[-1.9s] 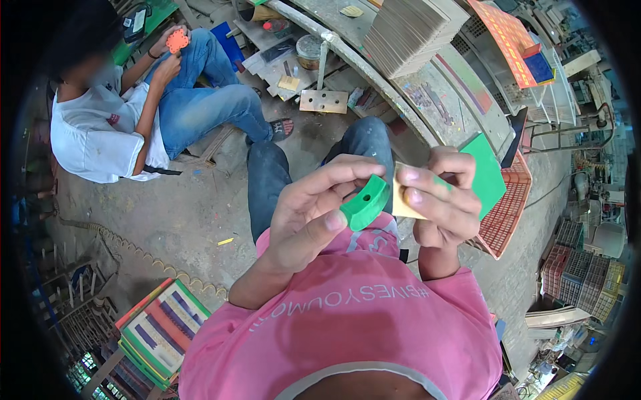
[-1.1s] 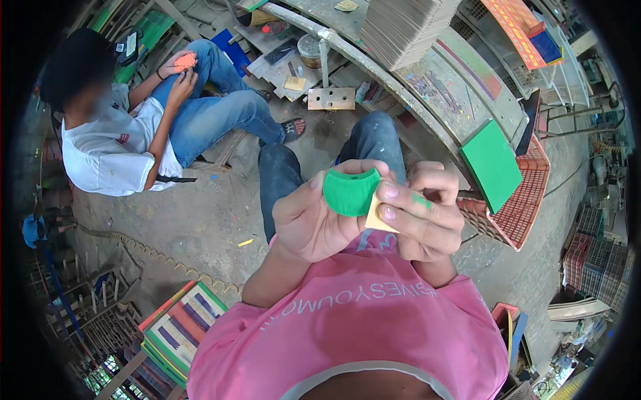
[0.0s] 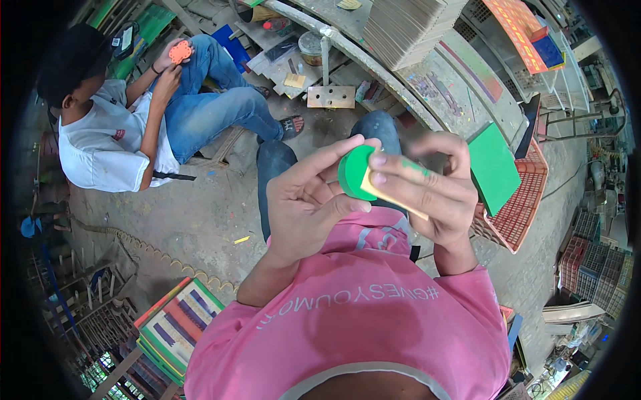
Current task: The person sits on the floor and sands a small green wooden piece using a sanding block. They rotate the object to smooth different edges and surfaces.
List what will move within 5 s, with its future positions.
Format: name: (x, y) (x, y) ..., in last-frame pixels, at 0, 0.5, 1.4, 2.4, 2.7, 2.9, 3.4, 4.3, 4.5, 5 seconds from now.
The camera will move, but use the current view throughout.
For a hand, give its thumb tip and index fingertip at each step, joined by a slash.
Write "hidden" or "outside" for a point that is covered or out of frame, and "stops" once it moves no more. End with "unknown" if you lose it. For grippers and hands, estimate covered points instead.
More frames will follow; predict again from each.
green crescent-shaped wooden piece: (357, 172) (351, 174) (349, 177) (351, 182) (353, 188) (358, 187) (353, 195) (356, 196) (356, 196) (354, 187)
folded tan sandpaper pad: (389, 194) (381, 176) (371, 202) (367, 172) (370, 170) (374, 170) (366, 204) (375, 209) (376, 212) (384, 196)
left hand: (370, 205)/(352, 131) (360, 205)/(345, 139) (351, 208)/(341, 138) (357, 207)/(351, 147) (353, 212)/(358, 154) (344, 209)/(369, 160) (346, 208)/(378, 176) (327, 203)/(377, 178) (332, 209)/(376, 177) (320, 198)/(366, 166)
right hand: (391, 205)/(375, 176) (398, 215)/(376, 185) (396, 218)/(373, 192) (390, 207)/(365, 185) (388, 207)/(365, 186) (394, 192)/(369, 175) (386, 224)/(363, 207) (395, 217)/(373, 202) (397, 222)/(378, 205) (400, 209)/(386, 191)

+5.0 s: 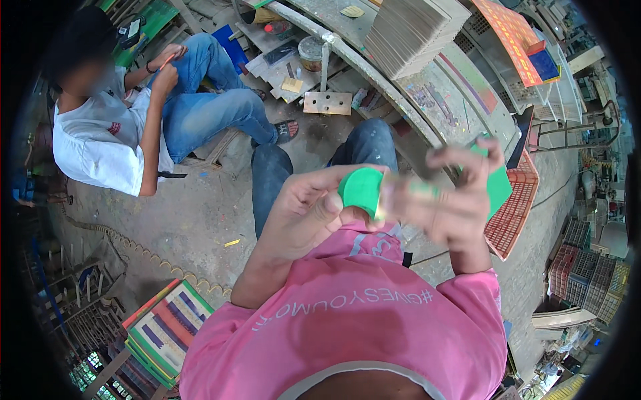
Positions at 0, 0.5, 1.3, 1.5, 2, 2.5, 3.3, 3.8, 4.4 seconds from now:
green crescent-shaped wooden piece: (362, 191) (362, 192) (360, 200) (360, 205) (357, 198) (350, 192) (372, 188) (367, 188) (359, 190)
folded tan sandpaper pad: (389, 200) (395, 199) (403, 200) (447, 189) (404, 234) (379, 258) (392, 236) (377, 233) (400, 215)
left hand: (331, 200)/(372, 171) (332, 200)/(370, 169) (326, 212)/(372, 172) (350, 226)/(370, 163) (347, 228)/(349, 149) (344, 224)/(339, 150) (366, 224)/(358, 146) (362, 224)/(354, 144) (361, 229)/(344, 157)
right hand: (403, 213)/(391, 196) (402, 221)/(394, 218) (423, 213)/(407, 205) (444, 207)/(434, 190) (377, 248)/(385, 232) (369, 266)/(362, 258) (382, 249)/(379, 228) (374, 242)/(374, 225) (397, 224)/(386, 208)

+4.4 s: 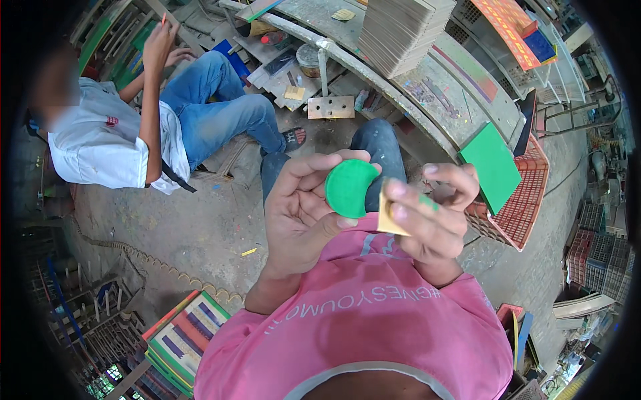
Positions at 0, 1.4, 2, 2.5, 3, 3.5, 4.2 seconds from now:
green crescent-shaped wooden piece: (350, 187) (241, 195) (255, 187) (262, 170) (268, 179) (279, 179) (298, 223)
folded tan sandpaper pad: (394, 208) (290, 191) (286, 175) (286, 164) (298, 188) (303, 203) (328, 228)
left hand: (356, 225)/(333, 156) (210, 224)/(238, 163) (219, 203)/(251, 154) (245, 190)/(254, 140) (261, 197)/(264, 146) (264, 196)/(276, 144) (267, 217)/(318, 189)
right hand: (392, 218)/(378, 202) (298, 217)/(281, 208) (317, 211)/(281, 201) (305, 188)/(279, 181) (320, 213)/(289, 206) (327, 225)/(295, 215) (340, 259)/(323, 248)

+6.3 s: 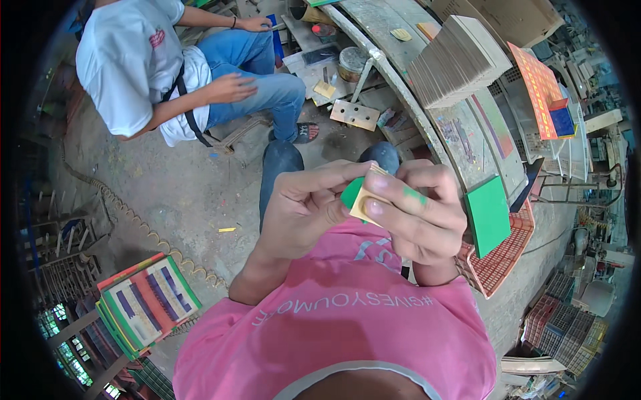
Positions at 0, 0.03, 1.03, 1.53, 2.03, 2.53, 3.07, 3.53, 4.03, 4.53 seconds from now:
green crescent-shaped wooden piece: (353, 193) (353, 193) (377, 184) (383, 181) (386, 189) (390, 216) (376, 152) (353, 154) (345, 143) (400, 163)
folded tan sandpaper pad: (371, 196) (371, 195) (403, 186) (417, 200) (398, 212) (399, 201) (390, 205) (375, 190) (374, 206) (471, 151)
left hand: (354, 210)/(366, 164) (353, 209)/(365, 164) (368, 198)/(374, 146) (374, 188)/(379, 150) (372, 192)/(389, 164) (377, 204)/(399, 175) (360, 157)/(377, 130) (342, 158)/(348, 127) (344, 150)/(338, 121) (402, 167)/(401, 142)
right hand: (385, 222)/(372, 204) (383, 222)/(369, 202) (408, 207)/(399, 191) (423, 218)/(412, 206) (413, 223)/(398, 215) (424, 205)/(407, 200) (394, 215)/(387, 203) (379, 206)/(366, 195) (390, 206)/(381, 192) (468, 152)/(471, 150)

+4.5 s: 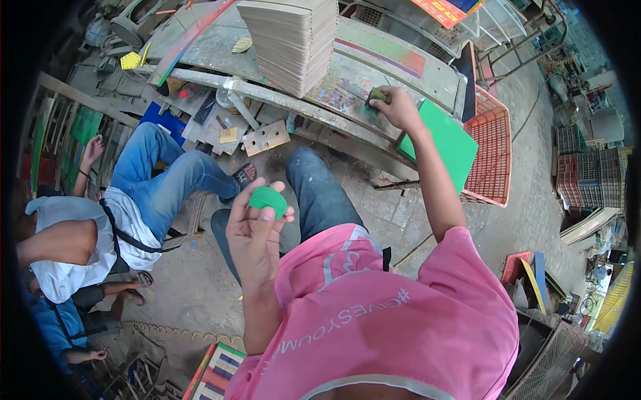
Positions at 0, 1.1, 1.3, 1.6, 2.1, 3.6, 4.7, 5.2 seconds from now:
green crescent-shaped wooden piece: (267, 203) (250, 208) (244, 224) (234, 239) (237, 255) (255, 258) (255, 244) (258, 237)
folded tan sandpaper pad: (378, 96) (332, 129) stops
thin green and red stick: hidden (368, 136) (344, 168) (329, 195) (330, 204) (284, 294) (222, 303) (240, 299)
left hand: (268, 208)/(258, 181) (247, 220)/(233, 174) (229, 230)/(231, 183) (244, 249)/(226, 197) (252, 265)/(245, 230) (278, 282)/(248, 207) (277, 251)/(265, 221) (261, 238)/(269, 233)
right hand: (371, 103)/(375, 97) (397, 136)/(383, 124) (384, 163)/(368, 154) (378, 170)/(362, 165) (370, 179)/(359, 177) (329, 290)/(324, 263) (274, 255)/(269, 246) (269, 242)/(261, 221)

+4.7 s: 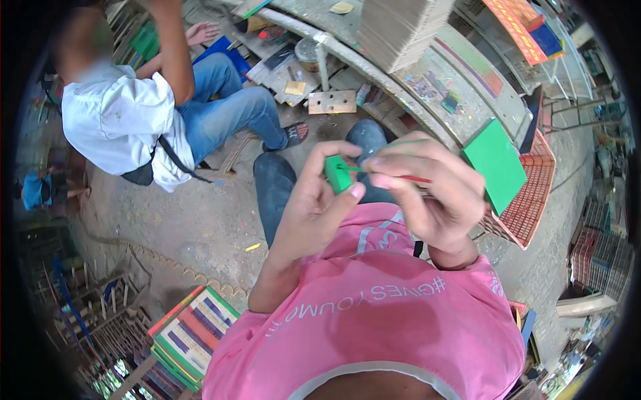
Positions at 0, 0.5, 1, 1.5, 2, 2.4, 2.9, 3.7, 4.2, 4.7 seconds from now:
green crescent-shaped wooden piece: (339, 174) (332, 174) (329, 180) (322, 174) (328, 170) (335, 160) (358, 161) (359, 167) (359, 168) (364, 176)
thin green and red stick: (386, 175) (361, 198) (346, 211) (320, 194) (341, 178) (354, 157) (381, 161) (381, 167) (384, 172) (393, 202)
flat dark metal blade: (437, 85) (437, 85) (437, 85) (437, 85) (438, 85) (487, 97) (564, 191) (562, 226) (525, 185) (446, 83)
left hand: (360, 187)/(357, 156) (335, 176)/(344, 174) (335, 186)/(341, 175) (327, 178)/(335, 176) (329, 174)/(336, 177) (337, 166)/(342, 169) (359, 164)/(360, 173) (359, 171)/(362, 180) (358, 175)/(362, 182) (370, 184)/(371, 175)
right hand: (381, 179)/(385, 166) (360, 174)/(364, 150) (444, 101)/(461, 101) (439, 97)/(448, 92) (442, 93)/(448, 91) (460, 110)/(468, 116) (490, 154)/(501, 171) (471, 145)/(479, 176) (474, 134)/(487, 163) (449, 89)/(465, 87)

